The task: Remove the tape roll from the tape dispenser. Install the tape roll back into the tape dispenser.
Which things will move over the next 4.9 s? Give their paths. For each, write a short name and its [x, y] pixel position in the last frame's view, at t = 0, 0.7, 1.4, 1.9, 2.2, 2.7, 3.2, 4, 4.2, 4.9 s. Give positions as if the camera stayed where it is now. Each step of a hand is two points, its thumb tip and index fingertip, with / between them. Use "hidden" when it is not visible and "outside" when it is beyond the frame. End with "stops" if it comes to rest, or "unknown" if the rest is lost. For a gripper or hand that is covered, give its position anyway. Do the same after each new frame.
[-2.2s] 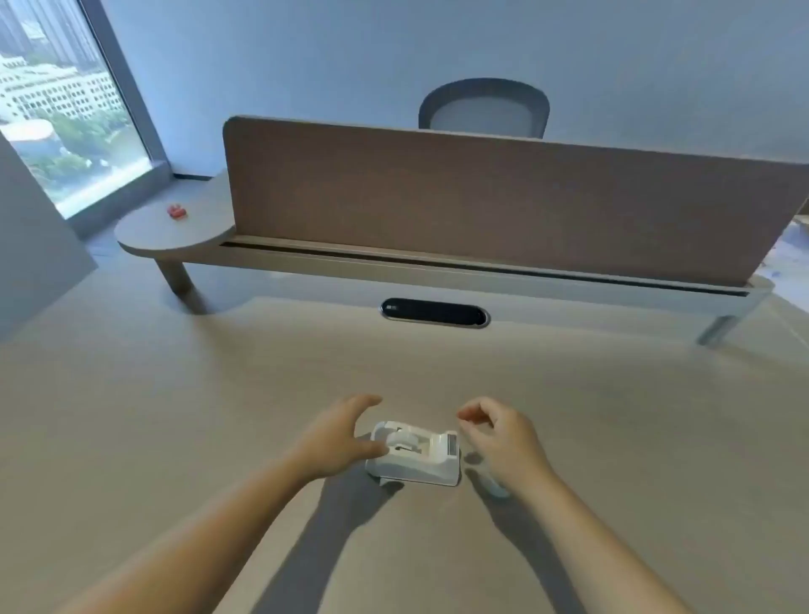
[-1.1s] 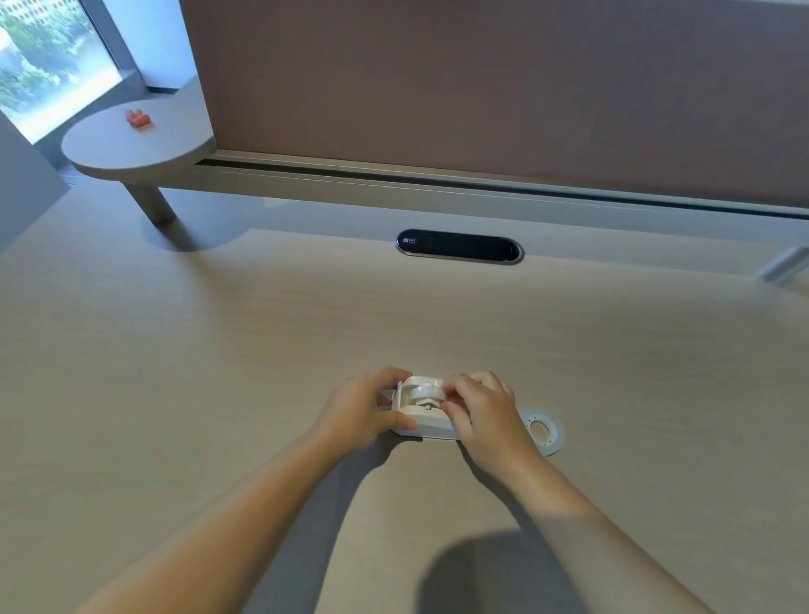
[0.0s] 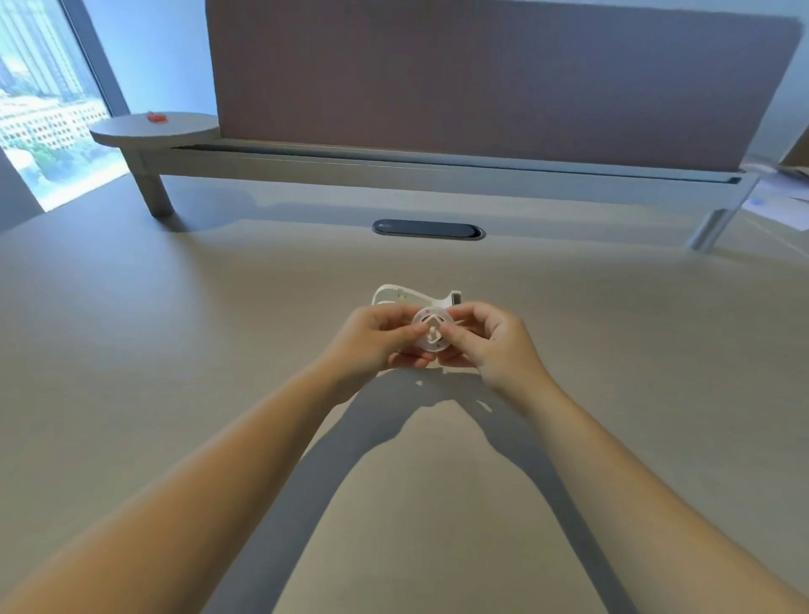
thin white tape roll (nearly empty ring): [432, 329] [450, 344] [476, 394] stops
full clear tape roll: [504, 338] [504, 338] [504, 338] [506, 340] [465, 334] [433, 343] [434, 350] stops
small white plastic spindle hub: [432, 333] [452, 348] [447, 349] [452, 351] [433, 349] [434, 348] [432, 352] stops
left hand: [431, 324]/[447, 317] [451, 336]/[464, 331] [447, 341]/[451, 345] [449, 341]/[455, 333] [427, 326]/[446, 340] [422, 330]/[443, 335] [425, 336]/[445, 335] [425, 330]/[440, 333] [427, 332]/[443, 334] [423, 337]/[436, 336]
right hand: [433, 321]/[431, 316] [448, 327]/[446, 331] [484, 354]/[484, 354] [496, 348]/[497, 335] [453, 355]/[456, 339] [414, 358]/[430, 325] [437, 331]/[440, 332] [432, 331]/[435, 335] [436, 331]/[440, 333] [426, 344]/[430, 340]

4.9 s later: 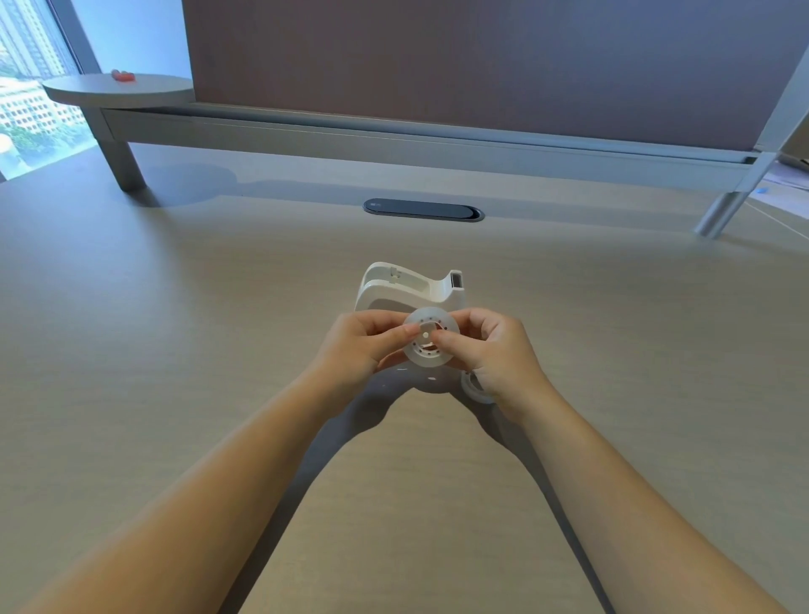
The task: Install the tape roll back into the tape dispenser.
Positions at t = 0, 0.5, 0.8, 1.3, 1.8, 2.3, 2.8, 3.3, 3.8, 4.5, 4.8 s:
full clear tape roll: [430, 337] [435, 338] [433, 336] [431, 334] [430, 332] [432, 313] [424, 315] [415, 259] [400, 260] [396, 276] [399, 277]
small white plastic spindle hub: [429, 337] [432, 338] [430, 337] [430, 335] [431, 336] [432, 319] [427, 322] [418, 269] [397, 271] [395, 283] [398, 284]
left hand: [420, 319]/[435, 318] [426, 325]/[439, 325] [423, 323]/[435, 323] [416, 321]/[429, 324] [414, 322]/[429, 322] [413, 321]/[424, 315] [422, 311]/[426, 301] [416, 257]/[411, 248] [393, 254]/[397, 248] [379, 252]/[390, 249] [385, 263]/[396, 261]
right hand: [423, 327]/[428, 322] [426, 322]/[433, 318] [427, 323]/[427, 318] [427, 326]/[427, 317] [430, 324]/[429, 316] [437, 316]/[440, 298] [439, 310]/[437, 300] [431, 260]/[432, 247] [410, 260]/[412, 260] [415, 266]/[407, 266] [414, 269]/[406, 265]

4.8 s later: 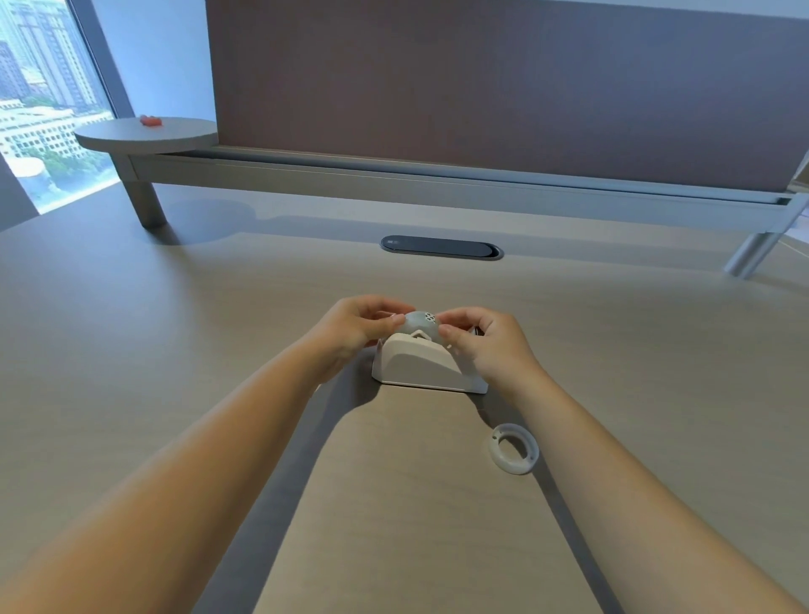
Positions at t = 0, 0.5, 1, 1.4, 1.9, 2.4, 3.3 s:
left hand: [405, 314]/[416, 309] [406, 311]/[418, 302] [408, 308]/[418, 304] [428, 343]/[422, 308] stops
right hand: [436, 322]/[427, 316] [438, 314]/[431, 316] [443, 308]/[440, 325] [426, 309]/[444, 330] [486, 319]/[496, 323] [484, 326]/[500, 325] [493, 335]/[501, 332]

